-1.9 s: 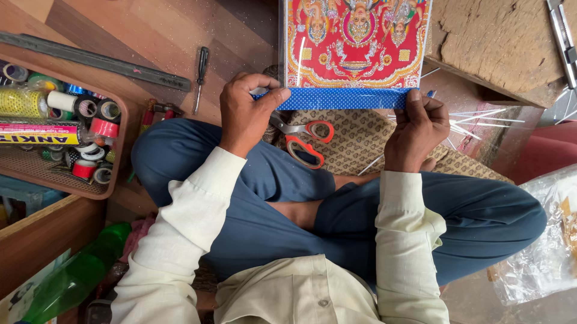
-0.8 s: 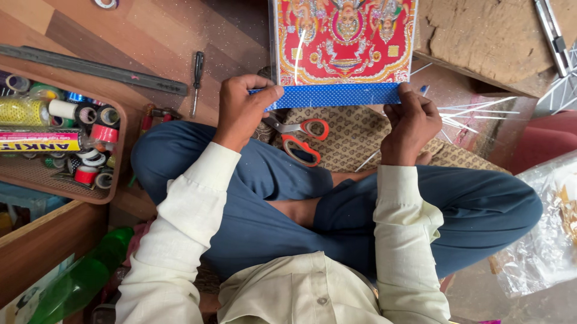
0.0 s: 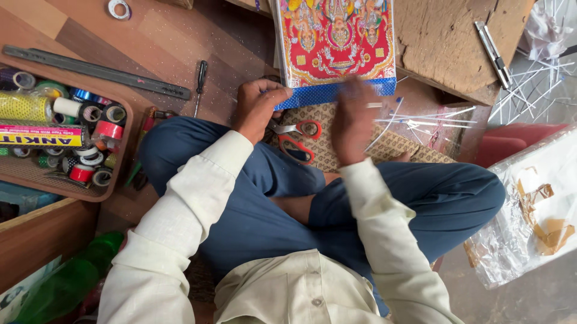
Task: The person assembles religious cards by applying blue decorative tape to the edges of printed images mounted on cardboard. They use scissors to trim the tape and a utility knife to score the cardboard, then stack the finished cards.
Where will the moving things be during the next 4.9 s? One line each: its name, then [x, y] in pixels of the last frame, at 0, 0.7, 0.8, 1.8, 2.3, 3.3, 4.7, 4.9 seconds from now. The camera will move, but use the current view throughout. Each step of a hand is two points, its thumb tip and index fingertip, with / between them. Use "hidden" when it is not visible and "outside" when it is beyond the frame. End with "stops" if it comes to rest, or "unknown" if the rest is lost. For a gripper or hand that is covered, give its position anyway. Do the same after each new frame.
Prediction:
orange-handled scissors: [294, 136] [294, 136] [292, 135] [299, 196] [305, 179] [307, 196] [306, 155] [316, 168]
left hand: [289, 90]/[286, 93] [291, 87]/[290, 91] [294, 85]/[290, 87] [288, 96]/[291, 68] stops
right hand: [345, 99]/[351, 77] [341, 127]/[341, 113] [306, 151]/[299, 131] [303, 213]/[313, 200] [310, 199]/[313, 172] [309, 197]/[298, 194] [304, 169]/[293, 156] [310, 191]/[322, 169]

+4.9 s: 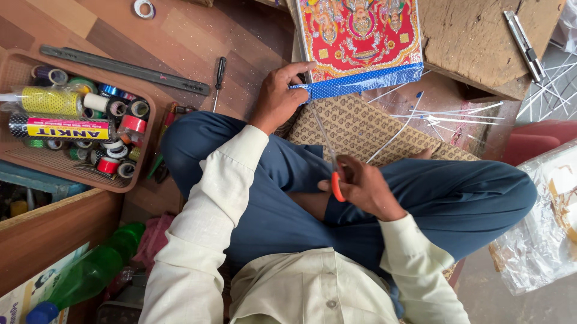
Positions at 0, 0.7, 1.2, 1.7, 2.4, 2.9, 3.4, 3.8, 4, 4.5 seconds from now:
red religious picture card with cardboard backing: [360, 36] [359, 28] [359, 33] [355, 32] [372, 1] [439, 93] [334, 141] [333, 145] [332, 145] [384, 119]
orange-handled scissors: [333, 162] [362, 151] stops
small roll of blue dotted tape: [295, 86] [296, 86] [271, 63] hidden hidden hidden hidden hidden hidden hidden
left hand: [304, 90]/[312, 63] [304, 89]/[313, 62] [272, 75]/[262, 28] [247, 72]/[241, 28] [264, 42]/[257, 28] [374, 53]/[349, 9] [278, 113]/[267, 93] [260, 104]/[262, 102] [261, 105]/[262, 107] [312, 83]/[302, 98]
right hand: [326, 187]/[338, 165] [352, 73]/[347, 67] [357, 72]/[357, 71] [327, 81]/[326, 80] [365, 74]/[370, 71] [548, 135]/[567, 123] [408, 152]/[416, 141] [421, 141]/[422, 138] [421, 136]/[422, 142] [549, 86]/[540, 111]

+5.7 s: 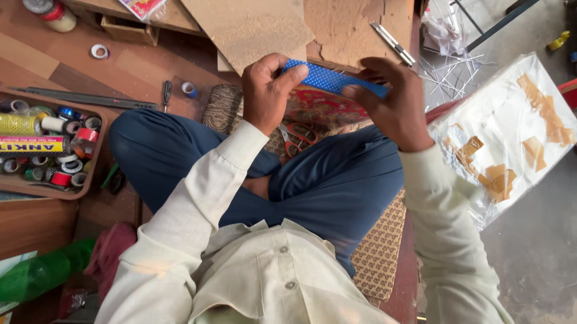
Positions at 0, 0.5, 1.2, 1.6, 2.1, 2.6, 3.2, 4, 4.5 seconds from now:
red religious picture card with cardboard backing: [332, 97] [323, 101] [333, 98] [327, 101] [334, 85] [336, 81] [330, 98] [333, 95] [332, 93]
silver and black utility knife: [393, 44] [393, 44] [393, 44] [393, 44] [393, 44] [405, 57] [365, 131] [364, 126] [363, 118]
left hand: [303, 67]/[297, 77] [300, 71]/[295, 79] [291, 69]/[286, 77] [293, 70]/[290, 78] [293, 51]/[291, 59] [294, 50]/[292, 59] [296, 62]/[294, 68] [297, 61]/[294, 70] [297, 63]/[294, 73]
right hand: [347, 90]/[364, 62] [339, 84]/[344, 86] [315, 106]/[312, 79] [363, 108]/[359, 92] [412, 53]/[424, 43] [397, 75]/[406, 69] [363, 160]/[375, 138] [364, 154]/[371, 131] [365, 144]/[370, 119]

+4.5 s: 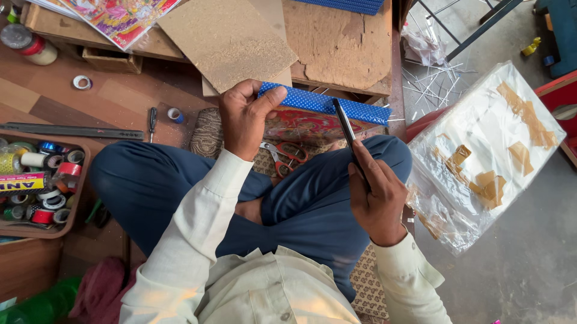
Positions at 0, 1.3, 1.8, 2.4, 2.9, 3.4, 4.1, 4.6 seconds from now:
red religious picture card with cardboard backing: [317, 115] [318, 128] [320, 132] [321, 126] [305, 116] [310, 124] [303, 121] [303, 120]
silver and black utility knife: [350, 140] [325, 174] [362, 147] [357, 65] stops
left hand: [281, 88]/[278, 98] [284, 109]/[282, 114] [279, 116]/[279, 117] [280, 111]/[278, 112] [282, 100]/[278, 106] [282, 91]/[278, 106] [281, 90]/[274, 104] [271, 87]/[277, 86]
right hand: [354, 165]/[357, 141] [321, 195]/[319, 180] [364, 170]/[361, 150] [362, 71]/[362, 68] [318, 118]/[319, 104] [313, 106]/[314, 106] [307, 112]/[306, 98] [314, 113]/[301, 108]

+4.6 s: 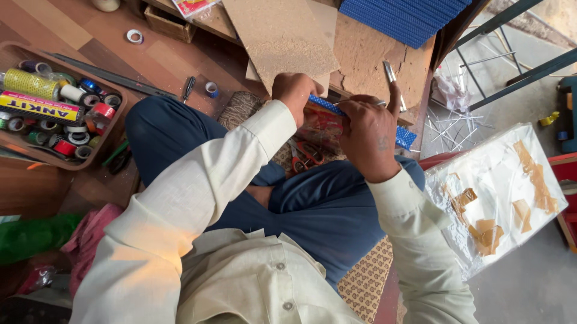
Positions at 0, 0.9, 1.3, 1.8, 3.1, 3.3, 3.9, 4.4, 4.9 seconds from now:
red religious picture card with cardboard backing: [335, 121] [357, 128] [349, 131] [352, 133] [345, 122] [345, 120] [356, 124] [355, 127] [352, 130]
left hand: [314, 84]/[319, 85] [381, 126]/[366, 118] [376, 117]/[361, 103] [376, 124]/[364, 113] [322, 89]/[315, 94] [319, 86]/[308, 89] [354, 116]/[350, 111] [350, 116]/[364, 110] [346, 118]/[363, 119]
right hand: [349, 117]/[339, 109] [403, 133]/[402, 137] [402, 130]/[400, 135] [403, 132]/[397, 130] [392, 136]/[396, 128] [394, 134]/[404, 126] [315, 143]/[321, 143] [308, 154]/[317, 151] [305, 163]/[311, 148]

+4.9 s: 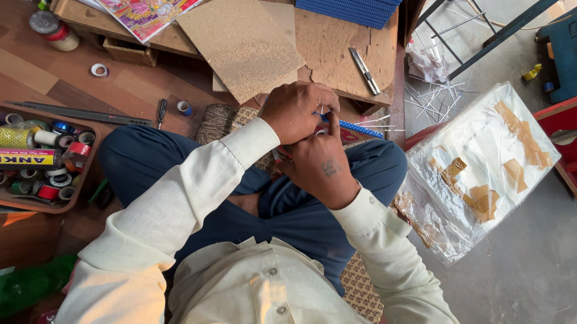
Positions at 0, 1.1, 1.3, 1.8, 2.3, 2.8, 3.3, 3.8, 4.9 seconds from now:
red religious picture card with cardboard backing: [323, 124] [319, 132] [320, 132] [329, 121] [325, 99] [221, 75] [214, 68] [192, 62] [197, 59]
orange-handled scissors: [279, 157] [279, 157] [279, 157] [279, 157] [279, 157] [279, 157] [279, 151] [274, 160] [274, 169]
left hand: [315, 113]/[331, 111] [323, 122]/[319, 119] [320, 109]/[309, 104] [324, 116]/[322, 112] [342, 130]/[328, 117] [222, 100]/[217, 85] [223, 120]/[222, 104] [224, 115]/[221, 96] [236, 121]/[236, 100]
right hand: [283, 165]/[286, 149] [326, 135]/[335, 122] [324, 135]/[329, 121] [332, 125]/[333, 112] [363, 105]/[360, 97] [272, 174]/[272, 157] [283, 163]/[289, 146] [274, 165]/[282, 155] [265, 197]/[259, 165]

